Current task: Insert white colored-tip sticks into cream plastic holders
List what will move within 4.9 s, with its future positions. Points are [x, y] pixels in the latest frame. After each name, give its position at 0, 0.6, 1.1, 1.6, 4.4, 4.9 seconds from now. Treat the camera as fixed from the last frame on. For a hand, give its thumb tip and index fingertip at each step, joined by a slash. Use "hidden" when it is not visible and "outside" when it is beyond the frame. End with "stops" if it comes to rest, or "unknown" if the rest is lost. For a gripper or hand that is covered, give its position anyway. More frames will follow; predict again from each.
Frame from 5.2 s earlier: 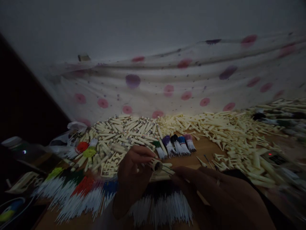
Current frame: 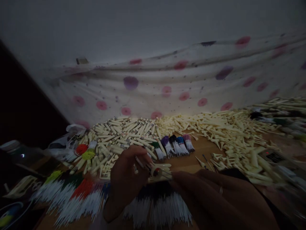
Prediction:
left hand: [151, 165]/[144, 153] [151, 163]/[148, 158] [151, 163]/[154, 164] [152, 162]/[151, 159] [110, 217]/[98, 207] [81, 214]/[79, 206]
right hand: [173, 187]/[167, 188] [177, 184]/[167, 184] [186, 179]/[173, 183] [183, 173]/[174, 181] unknown

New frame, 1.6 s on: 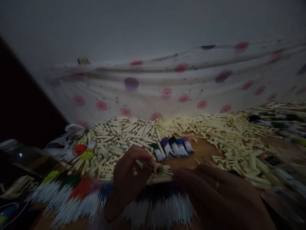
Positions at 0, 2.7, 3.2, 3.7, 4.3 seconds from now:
cream plastic tube holder: [157, 169] hidden hidden hidden outside
left hand: [152, 164]/[151, 160] [107, 220]/[96, 209] [78, 216]/[76, 207] [65, 190]/[64, 190] [57, 193]/[57, 193]

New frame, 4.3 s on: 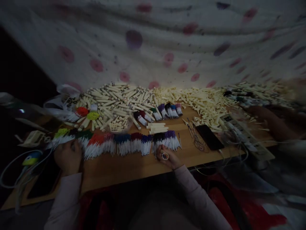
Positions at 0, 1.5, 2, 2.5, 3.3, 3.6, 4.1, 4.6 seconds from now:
cream plastic tube holder: [164, 156] [165, 152] [171, 163] [171, 167] hidden hidden [159, 160] [165, 155]
white green-tip stick: hidden [79, 130] [158, 173] [176, 173] hidden hidden hidden hidden
left hand: [77, 142]/[76, 143] [88, 129]/[86, 129] [140, 161]/[130, 151] [164, 188]/[159, 170] [167, 170]/[178, 166] [158, 168]/[169, 164] [153, 158]/[155, 152] [120, 150]/[121, 156]
right hand: [159, 146]/[155, 145] [164, 145]/[162, 152] [173, 149]/[166, 156] [168, 152]/[163, 158] [165, 153]/[161, 162] [165, 154]/[164, 164] [160, 153]/[161, 164] [158, 149]/[162, 161]

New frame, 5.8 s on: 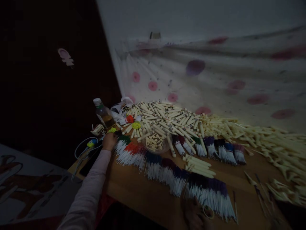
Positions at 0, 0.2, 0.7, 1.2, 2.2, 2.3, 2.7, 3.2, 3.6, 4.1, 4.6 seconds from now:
cream plastic tube holder: [205, 209] [205, 208] [200, 203] outside outside outside outside [201, 225] [199, 215] [198, 212] [204, 216]
white colored-tip stick: hidden hidden [115, 133] outside hidden hidden hidden hidden hidden hidden hidden
left hand: [119, 136]/[117, 134] [118, 134]/[116, 132] [118, 128]/[117, 128] outside outside outside outside outside [165, 183]/[172, 184] [114, 135]/[112, 133] [115, 135]/[112, 133]

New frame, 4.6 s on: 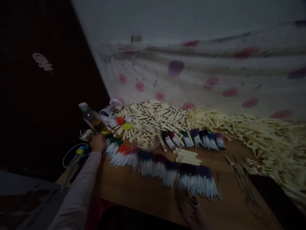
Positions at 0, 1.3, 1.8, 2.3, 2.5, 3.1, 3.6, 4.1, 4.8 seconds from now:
cream plastic tube holder: [194, 201] [192, 201] [194, 217] [190, 207] [190, 208] [193, 199] [192, 200] [190, 201] [192, 201]
white yellow-tip stick: hidden [148, 174] [206, 228] hidden hidden hidden hidden hidden hidden
left hand: [107, 139]/[103, 137] [134, 158]/[123, 148] [188, 229]/[200, 226] unknown
right hand: [190, 194]/[187, 201] [191, 192]/[189, 202] [195, 202]/[191, 208] [190, 193]/[188, 202] [193, 193]/[192, 206] [202, 194]/[199, 208] [203, 196]/[199, 210] [201, 197]/[198, 211] [206, 199]/[196, 205]

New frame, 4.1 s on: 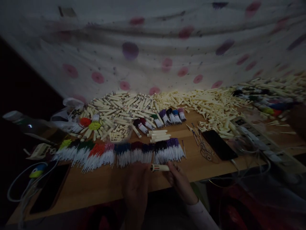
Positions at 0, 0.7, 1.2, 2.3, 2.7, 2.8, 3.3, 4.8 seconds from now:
cream plastic tube holder: [160, 168] [162, 167] [155, 166] [161, 178] [159, 172] stops
white light-blue-tip stick: hidden hidden [179, 163] [168, 180] hidden hidden hidden hidden
left hand: [148, 168]/[148, 166] [164, 169]/[161, 161] [156, 167]/[156, 163] [159, 175]/[160, 170] [158, 172]/[158, 167] [159, 171]/[159, 167] [157, 170]/[158, 164] [155, 174]/[161, 164]
right hand: [168, 161]/[170, 173] [171, 161]/[167, 169] [176, 166]/[172, 162] [176, 185]/[165, 181] [178, 183]/[169, 177] [177, 181]/[167, 176] [175, 175]/[168, 172] [184, 178]/[173, 176]

